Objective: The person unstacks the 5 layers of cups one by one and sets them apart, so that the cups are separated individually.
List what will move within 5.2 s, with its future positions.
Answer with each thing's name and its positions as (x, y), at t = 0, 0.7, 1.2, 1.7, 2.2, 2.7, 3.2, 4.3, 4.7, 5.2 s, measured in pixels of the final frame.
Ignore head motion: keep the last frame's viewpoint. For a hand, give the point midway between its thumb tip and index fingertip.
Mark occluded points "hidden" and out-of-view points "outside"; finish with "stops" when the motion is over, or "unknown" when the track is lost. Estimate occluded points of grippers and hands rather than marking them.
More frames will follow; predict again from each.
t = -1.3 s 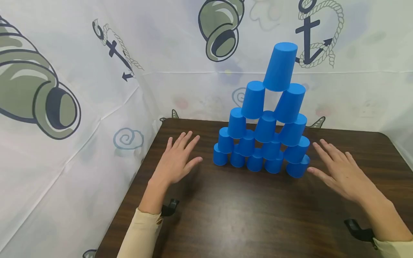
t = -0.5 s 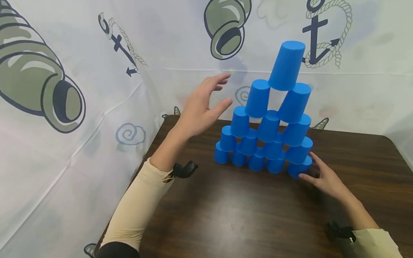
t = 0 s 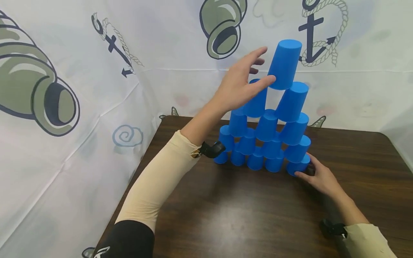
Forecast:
blue plastic cup: (285, 64) (284, 64) (284, 60) (261, 47) (192, 87) (162, 139) (161, 145) (163, 145) (162, 141) (162, 141)
left hand: (264, 64) (278, 63) (278, 62) (252, 52) (184, 88) (156, 137) (153, 142) (154, 145) (152, 136) (190, 100)

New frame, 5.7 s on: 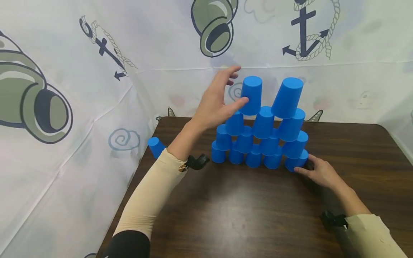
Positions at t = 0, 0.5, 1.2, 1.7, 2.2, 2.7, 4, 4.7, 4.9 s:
blue plastic cup: (250, 95) (250, 96) (237, 86) (200, 95) (182, 120) (174, 140) (177, 146) stops
left hand: (239, 83) (250, 88) (235, 79) (194, 88) (175, 114) (169, 134) (170, 142) stops

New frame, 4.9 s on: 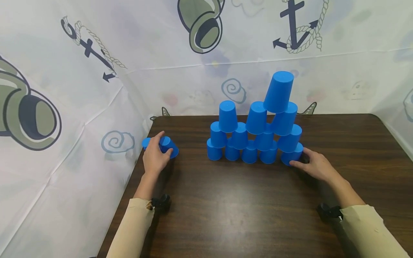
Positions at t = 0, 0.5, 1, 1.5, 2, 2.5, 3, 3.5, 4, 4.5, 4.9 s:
blue plastic cup: (279, 92) (279, 92) (279, 92) (279, 92) (280, 91) (281, 90) (253, 90) (180, 118) (184, 142) (188, 146) (188, 146)
left hand: (163, 140) (167, 126) (208, 96) (263, 84) (280, 87) (281, 86) (247, 89) (173, 114) (179, 138) (183, 142) (183, 142)

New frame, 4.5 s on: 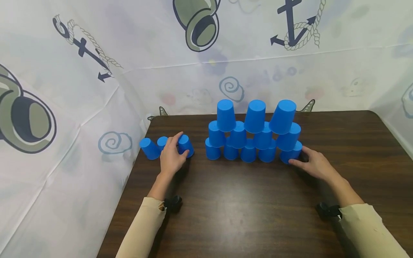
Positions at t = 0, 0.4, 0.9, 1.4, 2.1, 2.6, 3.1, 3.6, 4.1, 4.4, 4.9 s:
blue plastic cup: (226, 115) (226, 115) (226, 115) (226, 115) (226, 115) (226, 115) (224, 115) (222, 115) (203, 121) (180, 129) (145, 159)
left hand: (181, 141) (181, 142) (180, 142) (179, 138) (206, 114) (220, 109) (222, 111) (220, 111) (198, 116) (171, 127) (138, 155)

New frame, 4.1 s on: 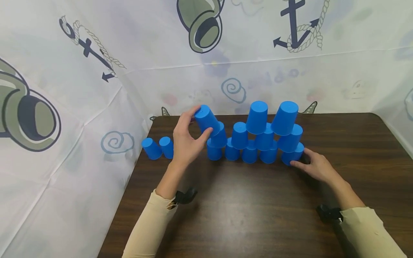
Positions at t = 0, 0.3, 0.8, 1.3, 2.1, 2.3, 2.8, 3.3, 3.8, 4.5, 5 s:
blue plastic cup: (207, 121) (183, 130) (148, 159) (147, 164) (150, 162) (149, 158) stops
blue plastic cup: (257, 118) (257, 118) (257, 118) (257, 118) (257, 118) (257, 118) (257, 118) (257, 118) (259, 116) (249, 117) (203, 131)
left hand: (201, 117) (174, 127) (140, 155) (139, 160) (137, 159) (138, 156) (172, 136) (243, 124) (259, 110) (249, 110) (199, 125)

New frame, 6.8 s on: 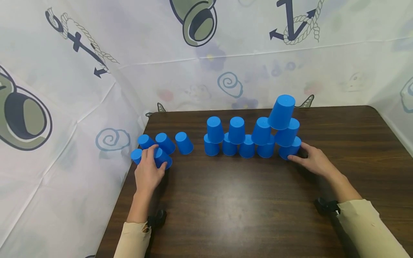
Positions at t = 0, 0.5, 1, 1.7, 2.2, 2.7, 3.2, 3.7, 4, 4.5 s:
blue plastic cup: (281, 113) (281, 113) (281, 113) (281, 113) (284, 112) (276, 113) (239, 126) (185, 145) (179, 157) (179, 158)
left hand: (157, 154) (156, 149) (195, 126) (279, 106) (283, 107) (275, 108) (234, 122) (180, 143) (175, 154) (174, 155)

